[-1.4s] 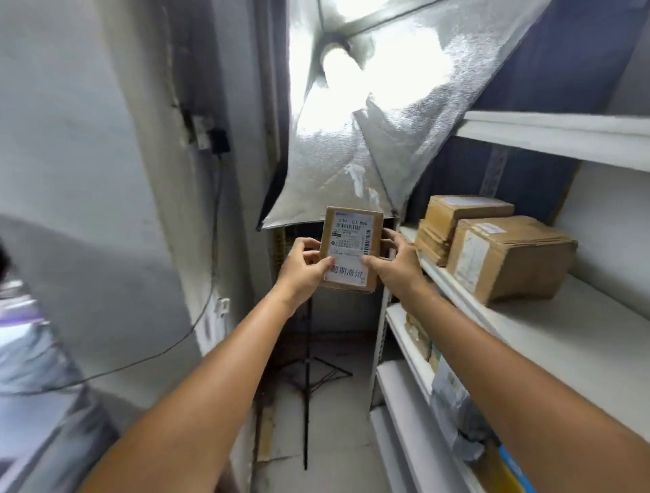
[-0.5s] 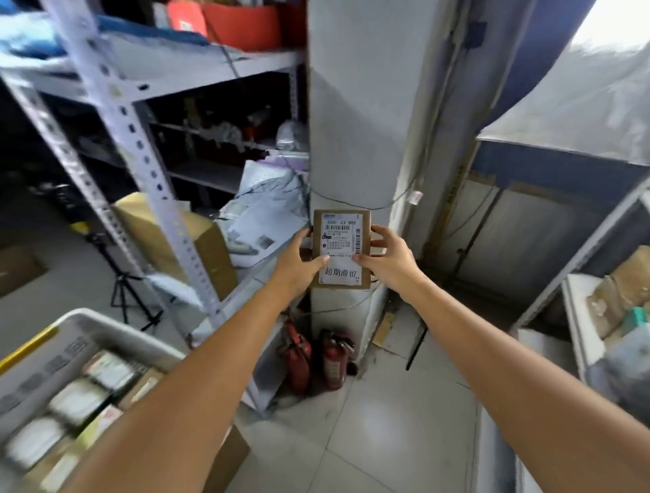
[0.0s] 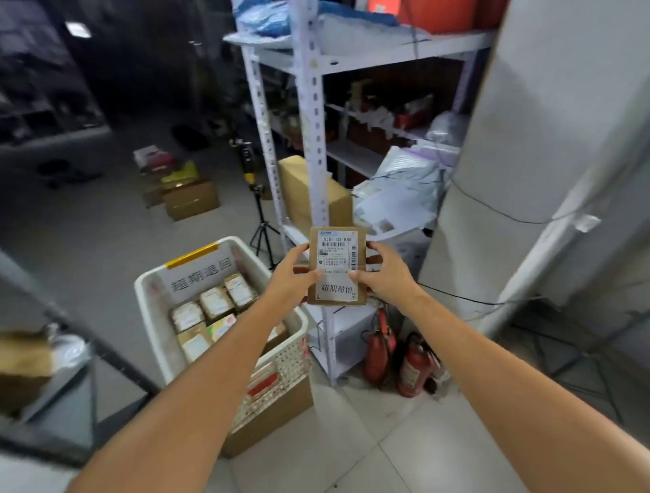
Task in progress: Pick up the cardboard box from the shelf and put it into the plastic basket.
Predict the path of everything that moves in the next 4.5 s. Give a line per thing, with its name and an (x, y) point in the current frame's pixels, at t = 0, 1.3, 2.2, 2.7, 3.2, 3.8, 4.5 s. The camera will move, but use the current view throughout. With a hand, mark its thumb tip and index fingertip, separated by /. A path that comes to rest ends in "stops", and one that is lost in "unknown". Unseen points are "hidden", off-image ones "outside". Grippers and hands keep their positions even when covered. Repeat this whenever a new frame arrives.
small flat cardboard box with large white label: (337, 265) (203, 317) (246, 366) (251, 372) (249, 366) stops
left hand: (319, 271)/(311, 246) (194, 328)/(182, 315) (239, 377)/(226, 365) (243, 385)/(232, 372) (235, 374)/(232, 371) (199, 291)/(196, 285) (316, 228)/(316, 218)
right hand: (349, 273)/(366, 244) (213, 317)/(216, 299) (253, 363)/(257, 348) (259, 368)/(261, 355) (254, 351)/(258, 345) (239, 274)/(246, 267) (375, 226)/(381, 219)

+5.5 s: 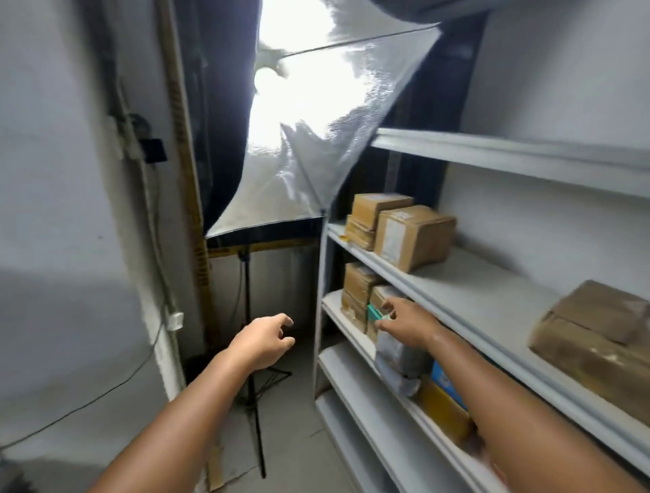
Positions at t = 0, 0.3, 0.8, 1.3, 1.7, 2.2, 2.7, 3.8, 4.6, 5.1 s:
large cardboard box with small white sticker: (414, 238) (414, 238) (414, 238) (407, 234) (408, 234) (409, 229) (420, 232) (279, 333) outside hidden
left hand: (293, 337)/(291, 323) (342, 301)/(340, 289) (373, 251)/(371, 236) (388, 232)/(379, 210) (392, 224)/(381, 212) (390, 210)/(384, 217) (401, 235)/(395, 223) (258, 348)/(221, 321) outside unknown
right hand: (375, 322)/(383, 311) (409, 293)/(415, 283) (424, 242)/(433, 235) (413, 213)/(440, 216) (413, 219)/(437, 226) (415, 228)/(450, 225) (430, 239)/(449, 231) (291, 333)/(307, 295) outside unknown

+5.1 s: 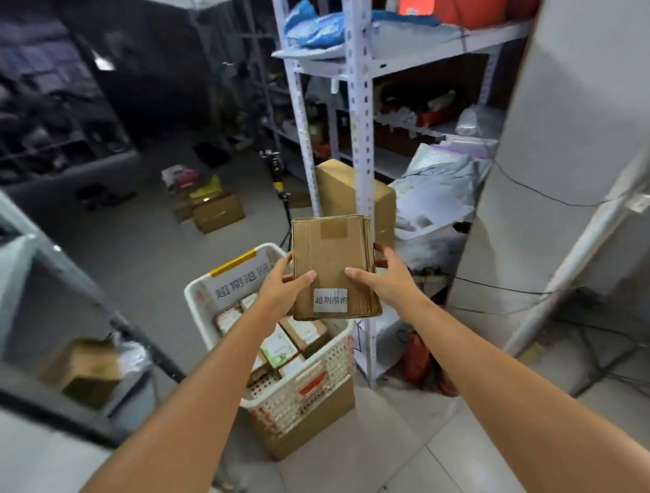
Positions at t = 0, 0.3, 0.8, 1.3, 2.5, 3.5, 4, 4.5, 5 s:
large cardboard box with small white sticker: (334, 266) (270, 255) (234, 261) (231, 281) (227, 300) (210, 268) hidden hidden hidden
left hand: (313, 270)/(296, 252) (257, 265)/(238, 253) (224, 273)/(206, 266) (224, 290)/(207, 289) (219, 306)/(210, 307) (229, 221)/(228, 215) (327, 202)/(325, 192) (535, 173)/(540, 162) outside
right hand: (347, 267)/(371, 243) (283, 256)/(302, 234) (243, 262)/(257, 246) (238, 277)/(243, 266) (236, 291)/(239, 285) (271, 209)/(281, 202) (380, 196)/(390, 186) (632, 188)/outside outside

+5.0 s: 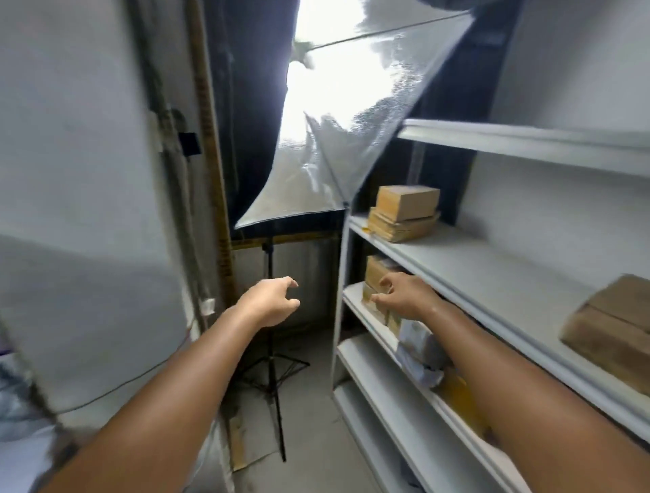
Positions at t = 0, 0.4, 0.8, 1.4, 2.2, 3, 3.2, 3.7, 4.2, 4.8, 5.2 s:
oblong cardboard box with check-marked label: (407, 201) (407, 201) (407, 201) (400, 198) (397, 190) (375, 234) (360, 241) (302, 319) outside hidden hidden
left hand: (299, 300)/(297, 285) (349, 258)/(347, 247) (366, 229)/(361, 220) (385, 187)/(374, 182) (385, 197)/(379, 185) (364, 240)/(352, 230) (350, 248)/(335, 232) (286, 328)/(263, 312) outside unknown
right hand: (371, 295)/(380, 285) (410, 257)/(418, 249) (411, 225)/(421, 221) (408, 188)/(427, 191) (396, 194)/(422, 186) (387, 235)/(394, 218) (374, 239)/(379, 220) (315, 310)/(319, 282) (212, 484)/(210, 421) unknown

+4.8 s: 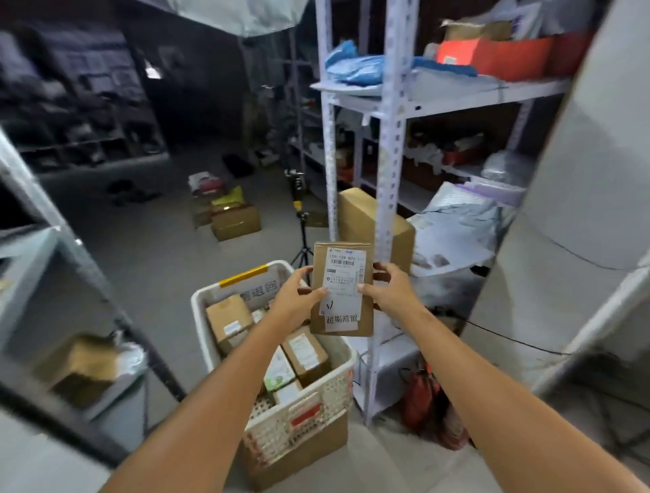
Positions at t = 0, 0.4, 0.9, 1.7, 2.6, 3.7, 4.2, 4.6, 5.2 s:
oblong cardboard box with check-marked label: (342, 289) (273, 269) (270, 271) (273, 297) (263, 273) hidden hidden hidden hidden
left hand: (326, 288)/(313, 268) (258, 271)/(250, 255) (260, 277)/(249, 268) (268, 304)/(258, 296) (242, 273)/(239, 270) (429, 227)/(428, 215) outside outside outside
right hand: (355, 287)/(369, 267) (286, 268)/(297, 250) (278, 269)/(280, 255) (279, 297)/(280, 284) (277, 257)/(284, 252) (510, 243)/(524, 234) outside outside unknown

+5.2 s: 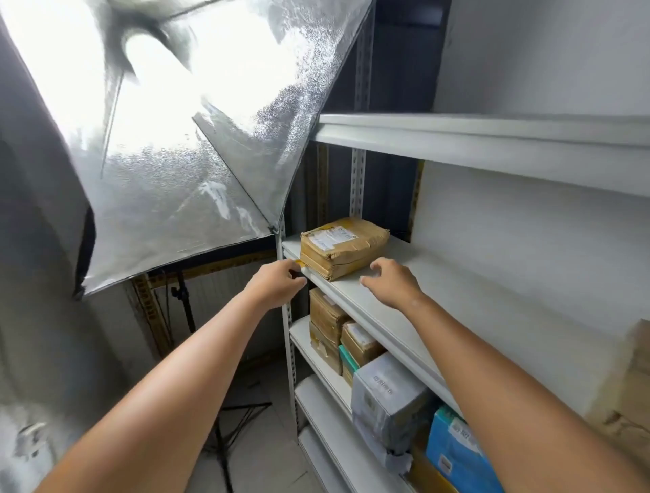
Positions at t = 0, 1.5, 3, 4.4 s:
worn cardboard box with yellow tape: (343, 247) (339, 256) (145, 411) hidden
left hand: (306, 277)/(300, 267) (319, 265)/(312, 253) (120, 468)/(95, 432) unknown
right hand: (361, 276)/(372, 264) (343, 268)/(359, 257) (175, 430)/(200, 364) unknown

